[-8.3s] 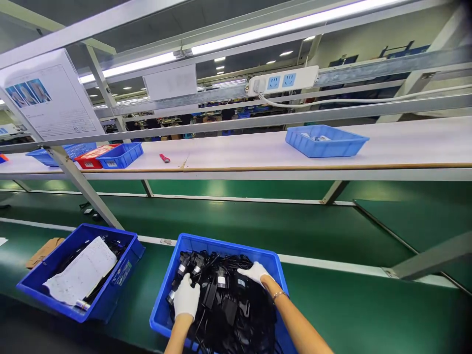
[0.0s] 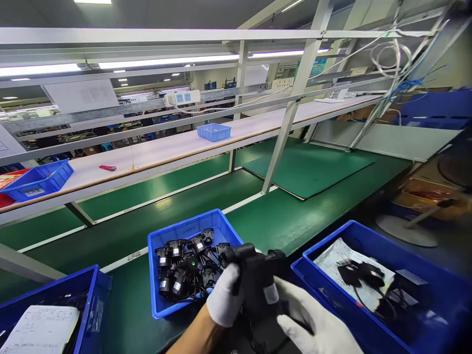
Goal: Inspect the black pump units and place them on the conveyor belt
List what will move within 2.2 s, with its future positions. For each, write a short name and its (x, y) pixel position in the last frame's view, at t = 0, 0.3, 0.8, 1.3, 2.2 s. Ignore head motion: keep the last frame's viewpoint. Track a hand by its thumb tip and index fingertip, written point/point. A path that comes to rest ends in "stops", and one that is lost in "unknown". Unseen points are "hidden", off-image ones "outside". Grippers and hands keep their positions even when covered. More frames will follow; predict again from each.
black pump unit with cable: (256, 283) (266, 298) (265, 295) (270, 294) (275, 284)
left hand: (237, 263)/(256, 256) outside/(248, 265) (212, 291)/(214, 246) (201, 262)/(213, 256) (203, 262)/(214, 263)
right hand: (270, 315)/(261, 285) (256, 317)/(249, 272) (251, 300)/(247, 265) (258, 301)/(253, 264) (263, 293)/(258, 260)

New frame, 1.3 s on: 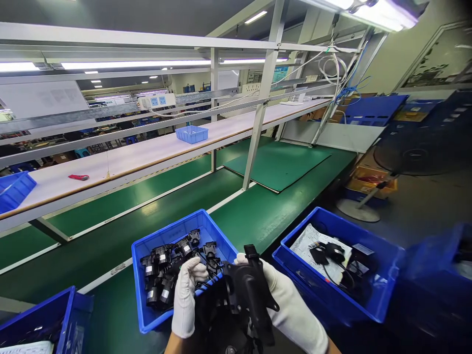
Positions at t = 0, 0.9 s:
black pump unit with cable: (249, 290) (254, 280)
right hand: (239, 299)/(233, 263) (243, 290)/(238, 258)

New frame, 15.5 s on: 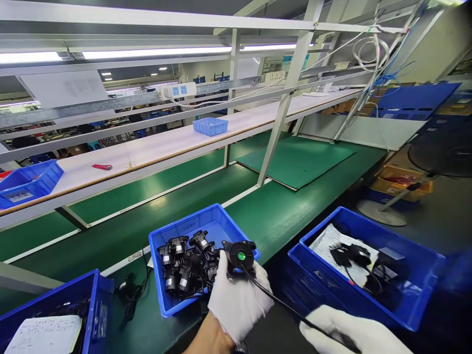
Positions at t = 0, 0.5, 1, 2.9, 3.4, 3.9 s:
black pump unit with cable: (240, 259) (239, 261) (247, 272) (315, 246) (245, 219) (162, 203)
left hand: (225, 248)/(242, 255) (221, 244)/(260, 261) (229, 253)/(249, 257) unknown

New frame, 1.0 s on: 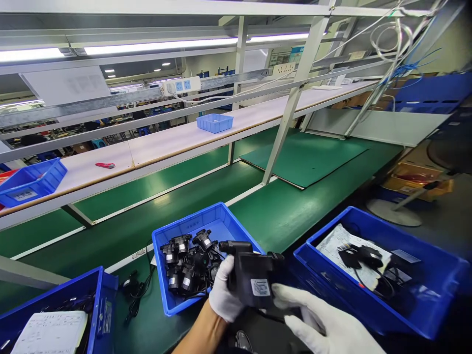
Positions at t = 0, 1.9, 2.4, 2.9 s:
black pump unit with cable: (253, 276) (326, 250) (250, 219) (165, 201)
right hand: (278, 316)/(264, 283) (325, 250)/(310, 231) (254, 216)/(252, 235) (162, 206)/(168, 203)

